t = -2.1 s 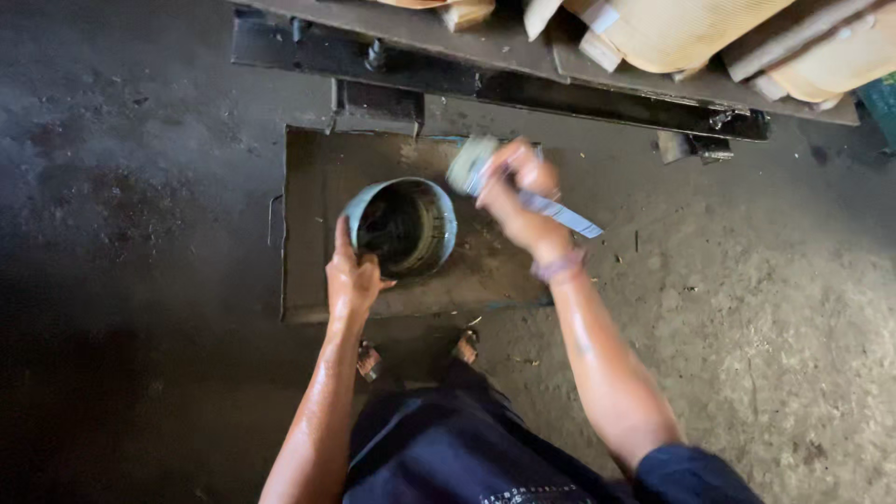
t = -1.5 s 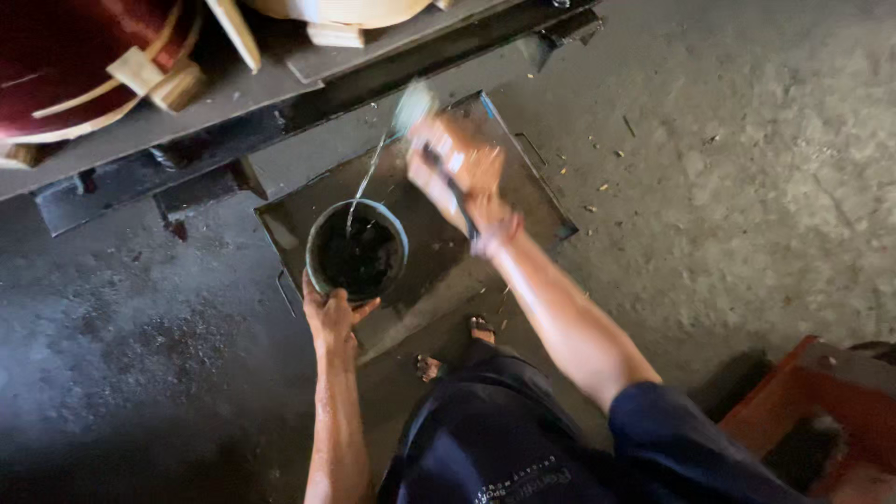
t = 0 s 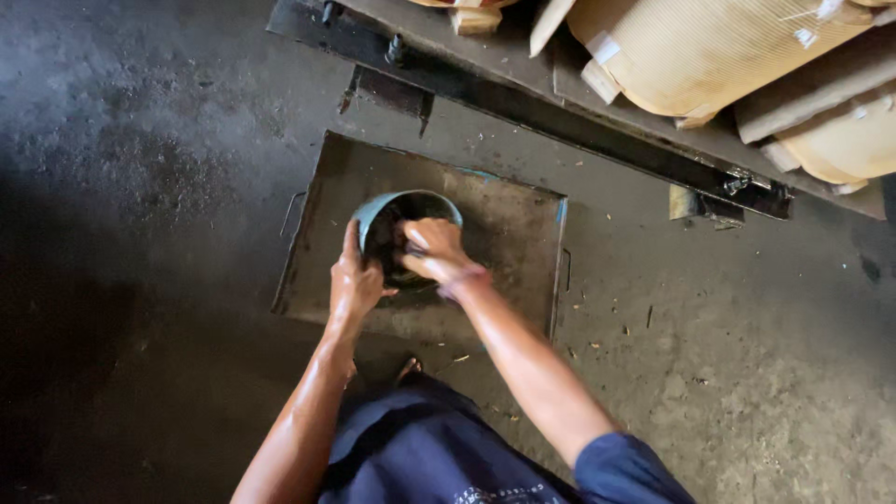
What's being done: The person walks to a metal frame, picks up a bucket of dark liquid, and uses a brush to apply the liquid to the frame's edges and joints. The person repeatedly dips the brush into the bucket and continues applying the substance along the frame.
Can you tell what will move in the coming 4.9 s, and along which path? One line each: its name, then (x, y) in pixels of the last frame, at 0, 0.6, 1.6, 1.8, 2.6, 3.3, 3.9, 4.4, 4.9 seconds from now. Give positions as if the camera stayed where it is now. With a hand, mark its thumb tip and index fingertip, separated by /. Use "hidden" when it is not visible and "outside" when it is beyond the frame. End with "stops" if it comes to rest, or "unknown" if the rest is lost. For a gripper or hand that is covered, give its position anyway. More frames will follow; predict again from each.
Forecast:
small blue bucket of dark liquid: (403, 235) (411, 240) (297, 232) (300, 235) (307, 210) (319, 211) (306, 221) (323, 214) (325, 213)
black-handled paintbrush: (406, 244) (486, 100) (504, 171) (422, 145) (419, 182) (412, 116) (559, 166) (475, 121) (445, 138)
left hand: (371, 266)/(354, 223) (382, 267)/(357, 229) (256, 252)/(258, 207) (258, 250)/(260, 207) (257, 224)/(266, 180) (278, 230)/(284, 191) (270, 243)/(269, 206) (286, 239)/(286, 198) (288, 241)/(283, 196)
right hand: (404, 262)/(412, 246) (484, 92)/(491, 84) (486, 136)/(489, 144) (412, 105)/(420, 112) (400, 152)/(419, 145) (402, 79)/(414, 66) (550, 94)/(565, 115) (480, 84)/(501, 96) (409, 122)/(427, 125)

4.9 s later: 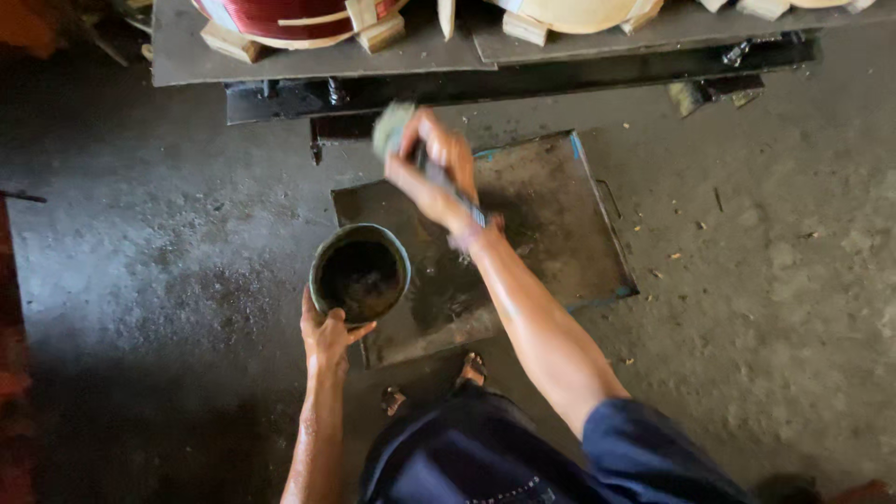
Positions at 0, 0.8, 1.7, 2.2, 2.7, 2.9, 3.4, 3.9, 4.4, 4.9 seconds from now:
small blue bucket of dark liquid: (360, 274) (394, 253) (309, 267) (264, 271) (277, 232) (303, 237) (297, 235) (260, 204) (250, 193) (257, 185)
black-handled paintbrush: (427, 165) (483, 97) (387, 129) (332, 153) (269, 238) (294, 239) (302, 127) (224, 91) (342, 70) (437, 62)
left hand: (342, 315)/(319, 279) (373, 291)/(342, 261) (277, 300)/(263, 262) (228, 299)/(222, 260) (248, 265)/(241, 220) (267, 265)/(261, 222) (267, 263)/(252, 222) (228, 223)/(220, 185) (214, 208)/(215, 169) (224, 205)/(221, 169)
right hand: (388, 169)/(405, 163) (445, 106)/(451, 103) (362, 133)/(363, 137) (304, 121)/(302, 136) (261, 248)/(266, 242) (293, 249)/(293, 242) (287, 103)/(282, 97) (227, 77)/(209, 75) (333, 62)/(323, 52) (408, 60)/(416, 61)

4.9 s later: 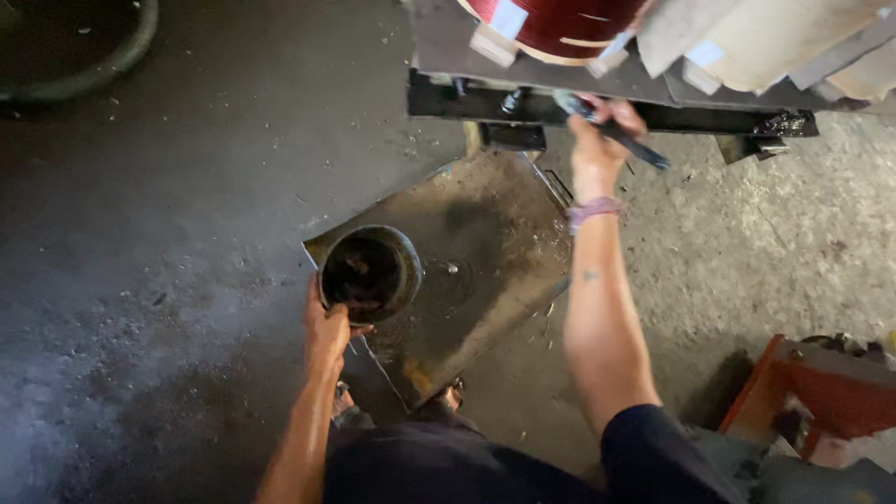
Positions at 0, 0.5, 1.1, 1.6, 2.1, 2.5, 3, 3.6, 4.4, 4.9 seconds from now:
small blue bucket of dark liquid: (371, 274) (393, 272) (405, 249) (400, 237) (351, 226) (331, 218) (321, 203) (274, 200) (244, 224) (340, 233)
black-handled paintbrush: (610, 129) (544, 155) (404, 258) (510, 243) (518, 128) (469, 122) (359, 106) (400, 112) (355, 40) (355, 242)
left hand: (345, 307)/(322, 270) (370, 309)/(341, 272) (371, 266)/(356, 227) (358, 246)/(355, 207) (306, 238)/(308, 198) (289, 232)/(291, 193) (280, 199)/(294, 169) (226, 206)/(237, 171) (206, 241)/(213, 206) (298, 238)/(311, 205)
right hand: (562, 128)/(588, 131) (520, 147)/(543, 149) (407, 255)/(400, 238) (496, 213)/(491, 212) (529, 99)/(530, 97) (462, 78)/(463, 75) (339, 69)/(353, 90) (362, 82)/(375, 103) (364, 44)/(363, 42) (338, 240)/(348, 232)

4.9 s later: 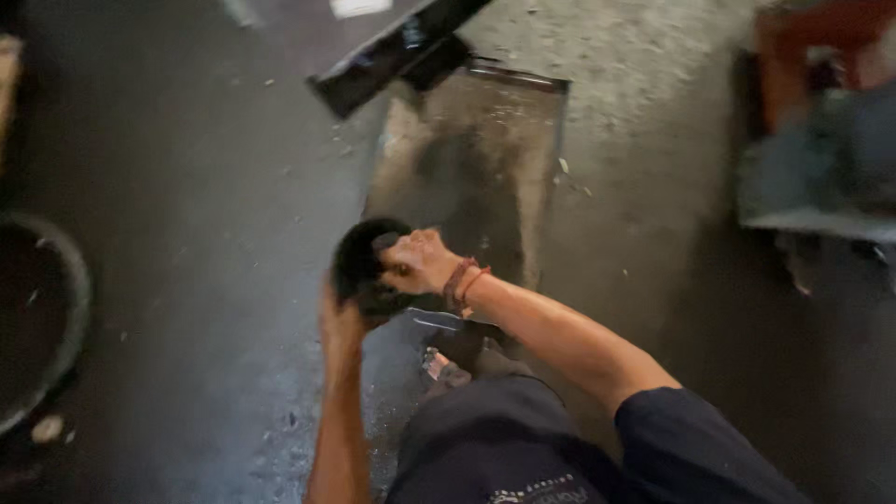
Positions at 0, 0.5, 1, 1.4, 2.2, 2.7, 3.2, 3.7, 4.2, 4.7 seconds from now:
small blue bucket of dark liquid: (375, 266) (425, 236) (410, 255) (393, 286) (391, 280) (380, 250) (355, 233) (274, 224) (269, 213) (255, 214)
black-handled paintbrush: (396, 262) (460, 235) outside (590, 27) (529, 198) (411, 263) (365, 265) (395, 201) (438, 186) (479, 171)
left hand: (353, 299)/(335, 267) (399, 264)/(376, 234) (389, 290)/(363, 255) (380, 328)/(345, 295) (363, 306)/(342, 277) (345, 269)/(331, 226) (314, 250)/(329, 220) (227, 224)/(250, 193) (221, 219)/(243, 192) (212, 220)/(234, 195)
right hand: (384, 273)/(384, 261) (450, 245)/(452, 232) outside (552, 17)/(560, 5) (500, 148)/(509, 147) (396, 262)/(405, 248) (346, 230)/(355, 218) (386, 156)/(385, 157) (421, 162)/(425, 170) (451, 138)/(455, 159)

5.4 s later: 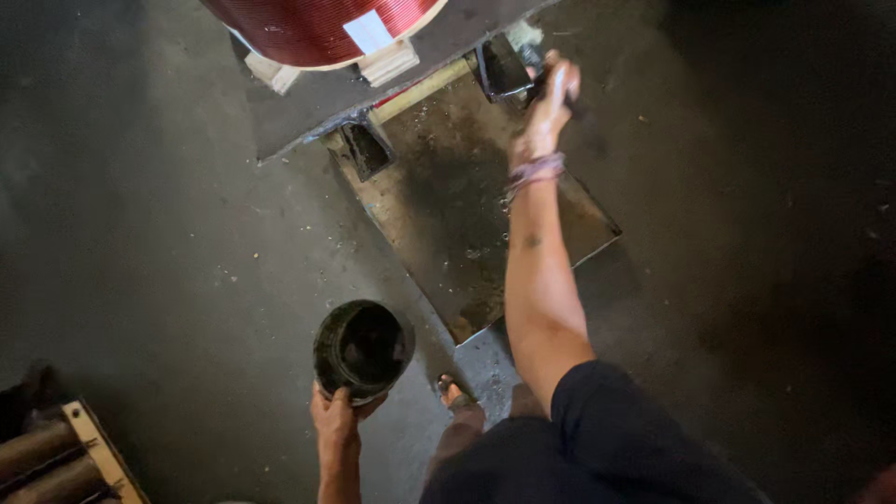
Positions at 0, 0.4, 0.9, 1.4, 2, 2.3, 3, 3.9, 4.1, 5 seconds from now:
small blue bucket of dark liquid: (364, 350) (376, 325) (386, 314) (380, 317) (396, 312) (380, 296) (290, 280) (249, 181) (256, 146) (269, 113)
black-handled paintbrush: (543, 77) (442, 139) (423, 163) (421, 181) (391, 315) (390, 328) (357, 273) (394, 206) (362, 187) (327, 108)
left hand: (349, 386)/(332, 356) (358, 367)/(341, 335) (366, 355)/(351, 316) (355, 349)/(338, 315) (370, 335)/(350, 297) (354, 324)/(337, 290) (261, 296)/(260, 263) (217, 196)/(228, 159) (221, 162)/(238, 130) (235, 112)/(262, 86)
right hand: (547, 79)/(540, 73) (437, 129)/(432, 133) (394, 128)/(419, 148) (389, 163)/(406, 172) (381, 323)/(388, 314) (360, 304)/(373, 315) (360, 215)/(358, 250) (397, 141)/(403, 154) (371, 143)/(371, 157) (347, 64)/(357, 71)

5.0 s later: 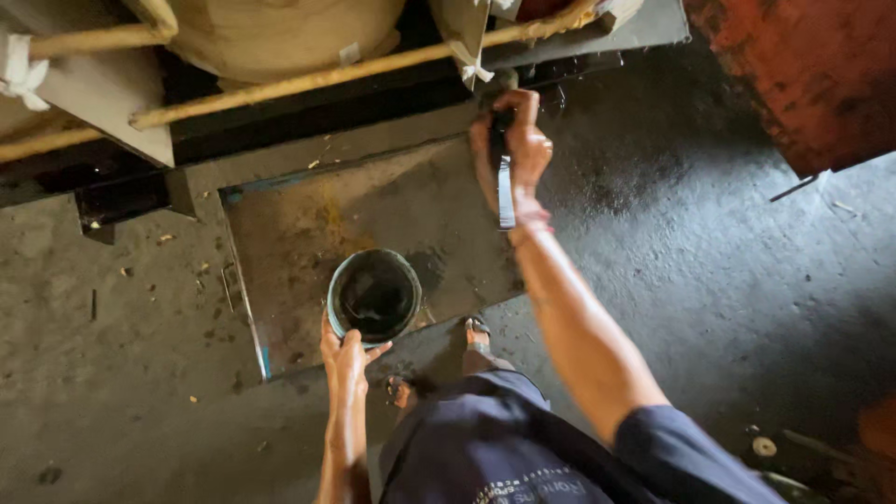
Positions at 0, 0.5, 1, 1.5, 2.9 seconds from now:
small blue bucket of dark liquid: (374, 298) (356, 320) (337, 346) (348, 331) (249, 415)
black-handled paintbrush: (501, 146) (486, 138) (390, 206) (574, 150) (310, 202)
left hand: (357, 339)/(332, 303) (341, 362)/(314, 327) (332, 383)/(305, 348) (339, 374)/(309, 341) (251, 467)/(215, 445)
right hand: (493, 95)/(508, 85) (495, 128)/(501, 121) (369, 192)/(384, 179) (550, 134)/(562, 134) (263, 199)/(278, 192)

